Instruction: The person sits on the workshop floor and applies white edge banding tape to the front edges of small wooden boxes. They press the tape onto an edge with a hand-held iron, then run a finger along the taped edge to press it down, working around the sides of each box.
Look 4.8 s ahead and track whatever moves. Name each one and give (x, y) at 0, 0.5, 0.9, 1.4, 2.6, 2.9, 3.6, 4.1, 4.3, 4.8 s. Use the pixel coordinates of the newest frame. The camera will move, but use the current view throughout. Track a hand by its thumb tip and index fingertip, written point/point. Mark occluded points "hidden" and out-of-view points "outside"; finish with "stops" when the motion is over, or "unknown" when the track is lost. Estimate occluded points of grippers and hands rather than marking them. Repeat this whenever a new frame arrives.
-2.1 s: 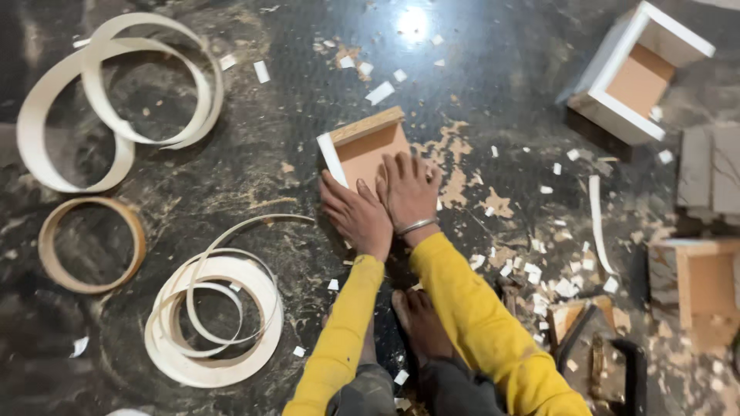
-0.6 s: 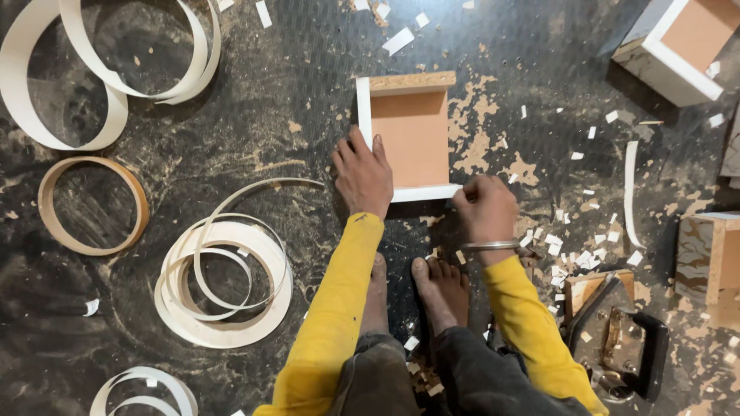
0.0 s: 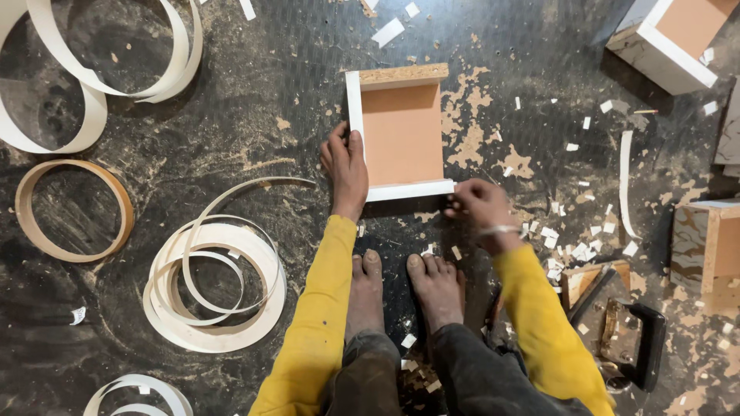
small wooden box with white edges: (399, 134) (400, 129) (398, 136) (435, 91) (410, 172) (410, 172) (433, 212) (441, 178) (428, 172) (387, 185)
loose coil of narrow white edge banding tape: (224, 263) (224, 263) (224, 263) (224, 263) (224, 263) (224, 263) (218, 293) (248, 279) (263, 287) (270, 291)
left hand: (355, 133)/(347, 125) (387, 144)/(366, 115) (345, 147)/(320, 136) (308, 213)/(308, 202) (374, 305)/(386, 284) (228, 255)/(202, 231) (366, 175)/(370, 156) (374, 210)/(370, 191) (422, 216)/(415, 201) (412, 233)/(405, 217)
right hand: (454, 186)/(450, 190) (408, 183)/(412, 144) (396, 193)/(401, 148) (392, 138)/(395, 110) (421, 289)/(416, 268) (434, 260)/(442, 230) (456, 179)/(456, 158) (508, 169)/(530, 144) (476, 202)/(486, 183) (451, 225)/(451, 195)

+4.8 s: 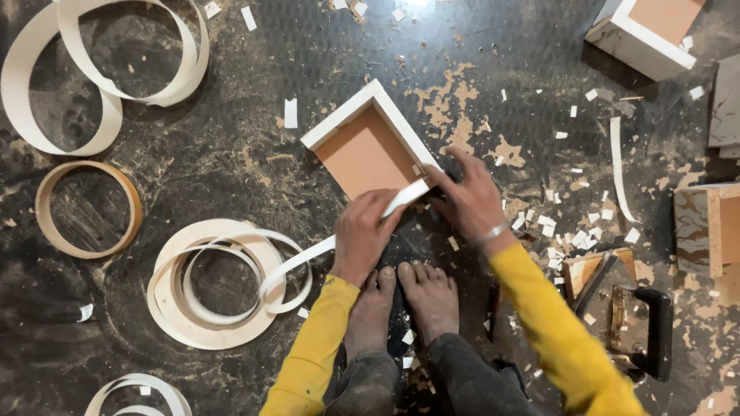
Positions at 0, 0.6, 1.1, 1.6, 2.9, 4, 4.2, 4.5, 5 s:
loose coil of narrow white edge banding tape: (266, 273) (261, 267) (263, 264) (261, 263) (263, 264) (250, 268) (248, 272) (240, 271) (235, 272)
metal iron with black handle: (622, 324) (622, 324) (622, 324) (622, 324) (623, 321) (442, 229) (424, 230) (403, 230) (396, 227)
left hand: (400, 207)/(393, 192) (392, 218)/(392, 202) (406, 217)/(406, 197) (402, 214)/(400, 196) (382, 221)/(387, 199) (365, 219)/(359, 204) (349, 222)/(343, 207) (339, 224)/(333, 207) (336, 222)/(329, 207)
right hand: (439, 200)/(435, 167) (412, 213)/(426, 199) (426, 219)/(436, 194) (425, 212)/(421, 200) (640, 331)/(653, 335) (439, 227)/(463, 219) (421, 232)/(446, 221) (397, 229)/(421, 218) (391, 227)/(416, 219)

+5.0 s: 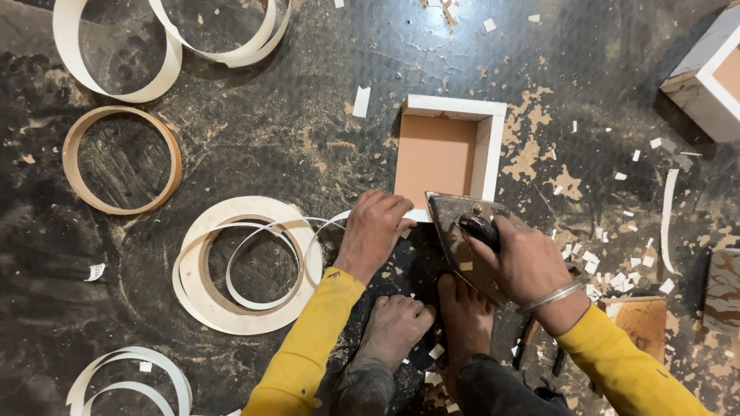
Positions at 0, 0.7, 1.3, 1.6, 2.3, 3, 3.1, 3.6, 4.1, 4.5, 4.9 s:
loose coil of narrow white edge banding tape: (284, 257) (296, 254) (294, 257) (293, 257) (287, 252) (283, 258) (282, 259) (280, 263) (281, 279) stops
metal iron with black handle: (474, 240) (436, 226) (512, 243) (464, 230) (506, 236) (419, 218) (423, 218) (506, 241) (446, 237) (575, 267) (673, 366)
left hand: (411, 223)/(408, 207) (374, 210)/(362, 209) (374, 209)/(361, 209) (372, 206)/(360, 208) (369, 206)/(360, 207) (366, 210)/(363, 207) (367, 211)/(360, 208) (394, 210)/(365, 214) (385, 215)/(367, 211) (385, 215)/(365, 207) (425, 232)/(419, 213)
right hand: (474, 240)/(497, 235) (429, 227)/(453, 226) (510, 238)/(530, 230) (455, 231)/(466, 206) (509, 238)/(524, 229) (410, 226)/(432, 205) (416, 226)/(438, 205) (496, 230)/(510, 209) (419, 221)/(432, 206) (574, 244)/(583, 232) (684, 346)/(692, 353)

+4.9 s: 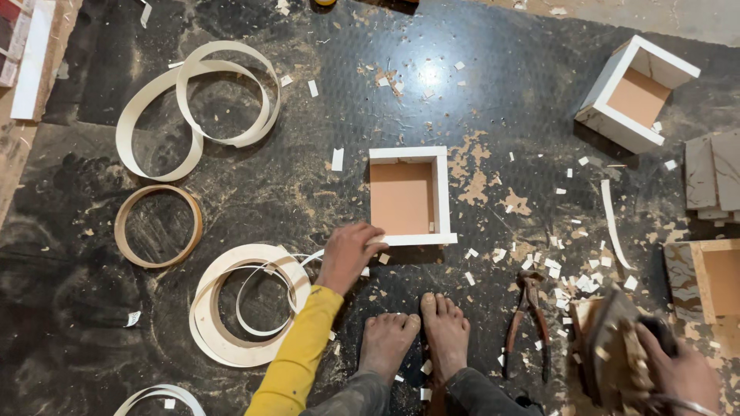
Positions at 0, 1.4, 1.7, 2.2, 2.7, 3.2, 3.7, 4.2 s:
loose coil of narrow white edge banding tape: (273, 292) (267, 285) (271, 284) (291, 276) stops
left hand: (385, 246)/(380, 232) (379, 249)/(376, 237) (381, 228)/(379, 227) (389, 204)/(385, 208) (376, 200)/(378, 204) (376, 202)/(375, 208) (379, 200)/(376, 207) (373, 199)/(371, 203)
right hand: (633, 325)/(652, 335) (404, 248)/(398, 235) (405, 247)/(400, 235) (409, 250)/(406, 235) (373, 260)/(384, 206) (418, 217)/(445, 183) (484, 195)/(466, 181) (382, 205)/(390, 180)

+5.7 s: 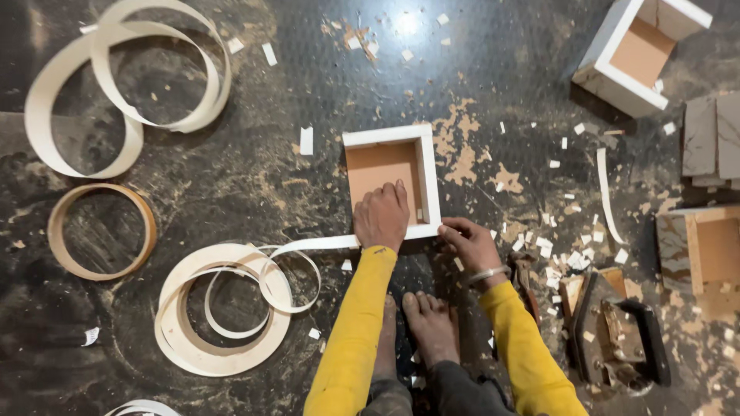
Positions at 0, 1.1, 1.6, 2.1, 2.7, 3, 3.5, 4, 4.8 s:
loose coil of narrow white edge banding tape: (261, 289) (264, 290) (269, 293) (263, 292) (250, 292) (248, 290) (261, 282) (249, 299) (249, 294)
left hand: (400, 182)/(392, 200) (403, 185)/(393, 200) (406, 187)/(396, 200) (401, 185)/(394, 198) (343, 207)/(339, 200) (351, 244)/(343, 241) (371, 242)/(361, 242) (354, 243)/(350, 243) (356, 162)/(356, 141)
right hand: (444, 225)/(440, 222) (445, 222)/(444, 225) (444, 222)/(444, 222) (456, 201)/(464, 197) (400, 193)/(420, 166) (395, 193)/(410, 171) (404, 195)/(416, 174) (409, 196)/(421, 174) (415, 332)/(404, 314)

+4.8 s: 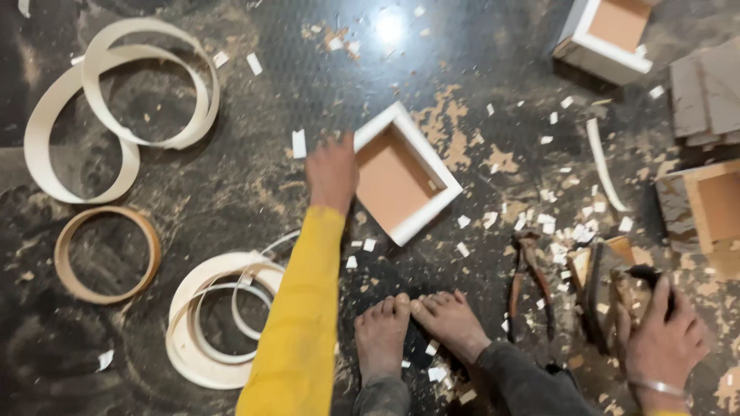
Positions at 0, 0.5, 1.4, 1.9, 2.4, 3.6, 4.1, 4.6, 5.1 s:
small wooden box with white edges: (400, 173) (442, 202) (434, 204) (434, 205) (431, 206) (436, 196) (392, 167) (400, 167) (397, 181)
metal iron with black handle: (627, 306) (605, 289) (499, 232) (473, 163) (497, 209) (616, 312) (640, 305) stops
left hand: (348, 156)/(345, 136) (412, 196)/(399, 161) (400, 211)/(397, 166) (400, 211)/(397, 164) (400, 213)/(397, 165) (432, 171)/(452, 127) (359, 190)/(348, 177) (384, 183)/(366, 191) (351, 188)/(346, 199)
right hand: (426, 322)/(414, 305) (623, 275)/(638, 277) (508, 214)/(527, 214) (475, 131)/(500, 132) (499, 184)/(522, 187) (617, 296)/(632, 288) (438, 314)/(425, 297) (404, 200)/(414, 170) (412, 196)/(429, 161)

